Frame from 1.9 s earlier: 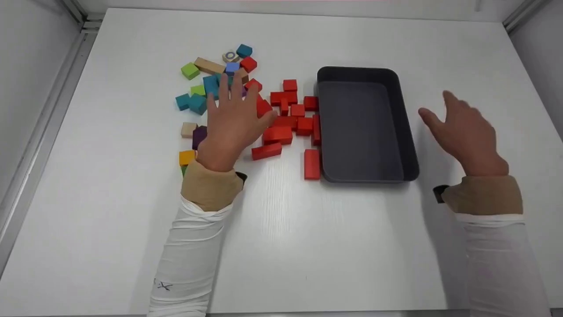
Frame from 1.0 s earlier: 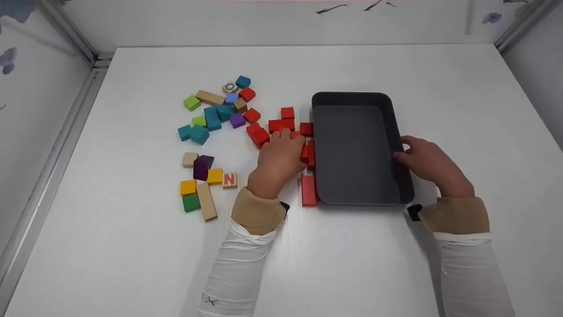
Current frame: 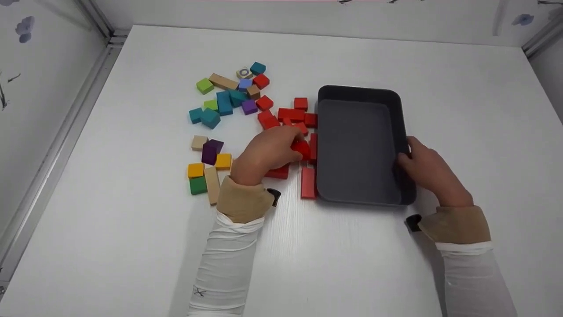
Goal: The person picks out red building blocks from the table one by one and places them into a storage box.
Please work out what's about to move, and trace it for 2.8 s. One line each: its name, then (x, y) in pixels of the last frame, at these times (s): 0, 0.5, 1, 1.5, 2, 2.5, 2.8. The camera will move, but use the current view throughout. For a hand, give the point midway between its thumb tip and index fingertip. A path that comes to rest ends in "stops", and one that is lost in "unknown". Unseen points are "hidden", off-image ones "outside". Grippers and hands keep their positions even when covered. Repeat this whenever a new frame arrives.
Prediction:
red cube block: (302, 149) (310, 145) (337, 165) (342, 181) (348, 184) stops
left hand: (307, 152) (318, 148) (342, 168) (345, 183) (350, 187) (322, 139) unknown

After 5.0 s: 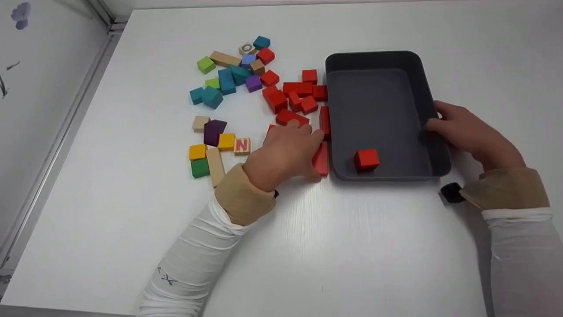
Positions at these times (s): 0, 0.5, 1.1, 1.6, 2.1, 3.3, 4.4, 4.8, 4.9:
long red rectangular block: (321, 159) (318, 154) (327, 125) (370, 117) (363, 128) (359, 135) stops
left hand: (323, 162) (318, 160) (326, 129) (365, 125) (359, 134) (362, 136) (329, 114) (330, 119) (331, 120)

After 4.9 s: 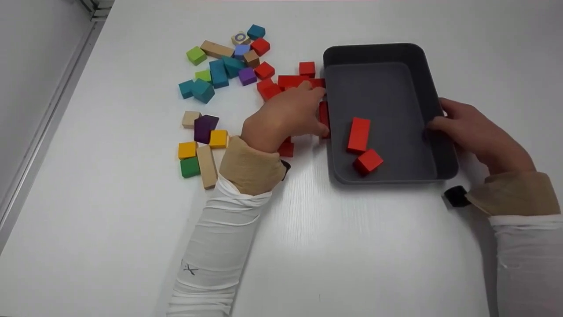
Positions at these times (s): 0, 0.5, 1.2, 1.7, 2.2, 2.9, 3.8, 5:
long red rectangular block: (324, 119) (326, 120) (324, 116) (326, 100) (336, 107) (341, 123) (356, 131) (355, 118)
left hand: (330, 116) (328, 123) (328, 122) (334, 105) (345, 112) (344, 124) (357, 131) (363, 129)

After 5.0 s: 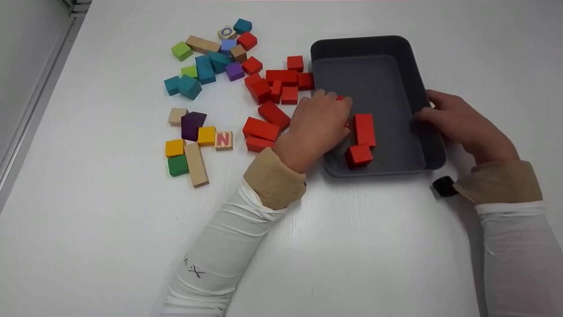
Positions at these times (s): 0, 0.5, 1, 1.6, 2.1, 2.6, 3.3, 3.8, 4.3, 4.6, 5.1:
long red rectangular block: (344, 112) (349, 112) (352, 124) (355, 129) (357, 134) (350, 142) (351, 147) (357, 147) (349, 144) stops
left hand: (352, 123) (354, 120) (351, 121) (349, 126) (353, 129) (355, 131) (353, 142) (361, 140) (333, 114) (308, 114) (299, 119)

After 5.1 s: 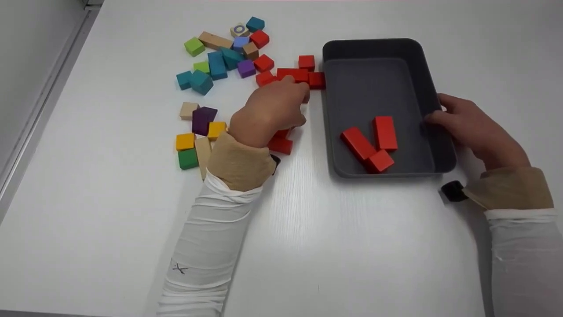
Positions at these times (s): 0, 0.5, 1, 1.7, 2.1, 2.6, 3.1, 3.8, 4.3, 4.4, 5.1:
long red rectangular block: hidden hidden hidden hidden (314, 95) (340, 94) (350, 115) (353, 123) hidden hidden hidden
left hand: (310, 117) (308, 123) (307, 118) (309, 117) (322, 101) (351, 97) (364, 119) (359, 123) (355, 126) (353, 127) (360, 137)

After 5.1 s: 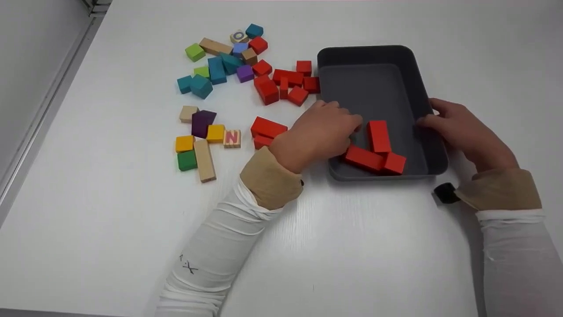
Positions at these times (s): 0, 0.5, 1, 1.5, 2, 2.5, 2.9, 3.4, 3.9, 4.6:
small narrow red block: (283, 87) (283, 87) (283, 87) hidden hidden hidden hidden hidden hidden (331, 101)
left hand: (354, 139) (359, 136) (339, 126) (325, 100) (311, 107) (299, 106) (294, 107) (295, 105) (309, 94) (336, 105)

